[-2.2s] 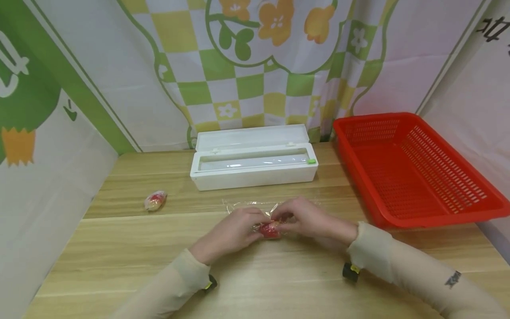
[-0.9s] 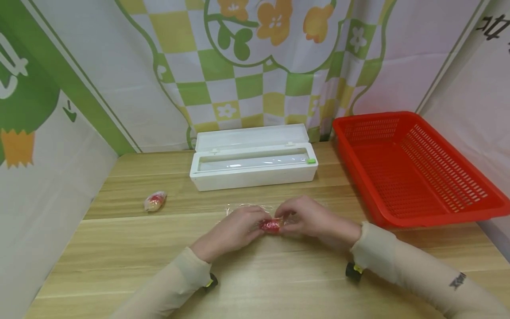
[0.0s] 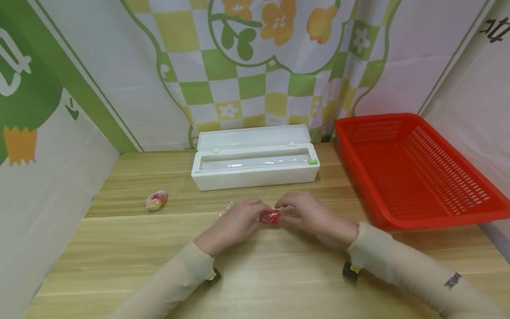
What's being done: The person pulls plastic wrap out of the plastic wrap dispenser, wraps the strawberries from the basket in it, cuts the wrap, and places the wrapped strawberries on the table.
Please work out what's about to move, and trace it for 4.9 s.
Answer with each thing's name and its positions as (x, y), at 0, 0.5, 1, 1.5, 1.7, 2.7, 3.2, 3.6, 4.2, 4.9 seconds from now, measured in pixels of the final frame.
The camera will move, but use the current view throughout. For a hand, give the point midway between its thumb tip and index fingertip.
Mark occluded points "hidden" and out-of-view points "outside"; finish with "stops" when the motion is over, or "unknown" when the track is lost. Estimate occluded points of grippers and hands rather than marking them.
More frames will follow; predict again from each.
red strawberry in clear plastic wrap: (270, 217) (270, 215) (270, 214) (271, 206) (271, 205) (268, 202) (266, 200) stops
left hand: (261, 217) (258, 213) (259, 215) (256, 205) (254, 203) (258, 200) stops
right hand: (269, 215) (265, 216) (263, 215) (264, 208) (265, 205) (264, 202) (263, 204) (266, 197) (269, 190) (265, 197)

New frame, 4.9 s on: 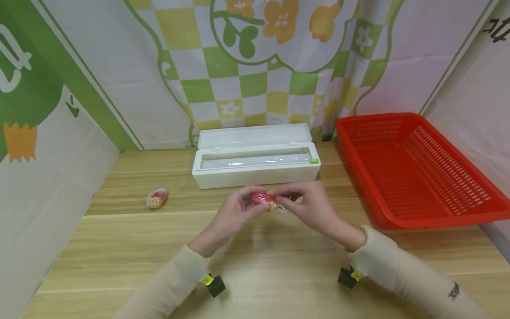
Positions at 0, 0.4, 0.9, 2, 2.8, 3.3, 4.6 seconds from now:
red strawberry in clear plastic wrap: (264, 199) (262, 199) (258, 197) (257, 204) (268, 210) (272, 215) (275, 209)
left hand: (262, 197) (260, 197) (255, 192) (254, 196) (267, 206) (273, 207) (275, 206)
right hand: (266, 196) (262, 198) (272, 194) (273, 222) (275, 217) (276, 214) (277, 204)

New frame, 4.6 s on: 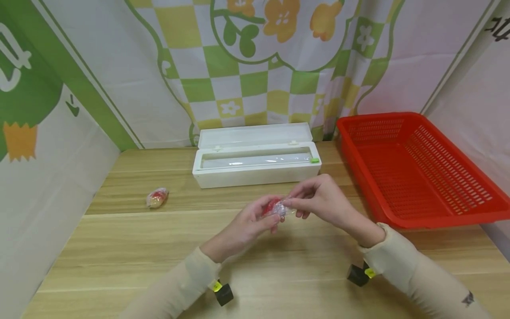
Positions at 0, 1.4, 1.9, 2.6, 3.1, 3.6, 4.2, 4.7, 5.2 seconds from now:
red strawberry in clear plastic wrap: (276, 209) (275, 207) (273, 209) (268, 203) (265, 201) (266, 201) (265, 200) (268, 203) (270, 196)
left hand: (276, 206) (269, 198) (266, 194) (272, 200) (269, 199) (270, 199) (268, 198) (268, 199) (265, 196)
right hand: (278, 203) (271, 202) (270, 201) (271, 201) (269, 203) (268, 201) (267, 198) (270, 198) (273, 194)

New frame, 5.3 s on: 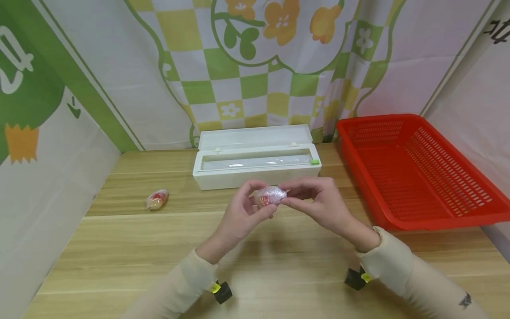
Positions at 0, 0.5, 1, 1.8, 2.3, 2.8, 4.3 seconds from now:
red strawberry in clear plastic wrap: (270, 196) (272, 197) (272, 198) (268, 195) (269, 198) (271, 203) (267, 209)
right hand: (274, 195) (273, 196) (272, 196) (272, 196) (272, 200) (272, 201) (266, 204)

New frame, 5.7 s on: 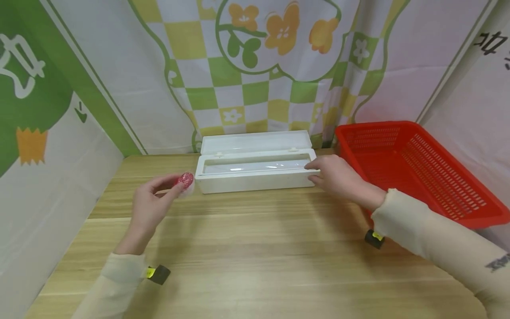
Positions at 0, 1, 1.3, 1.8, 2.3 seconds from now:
red strawberry in clear plastic wrap: (186, 183) (189, 203) stops
left hand: (179, 179) (182, 198) stops

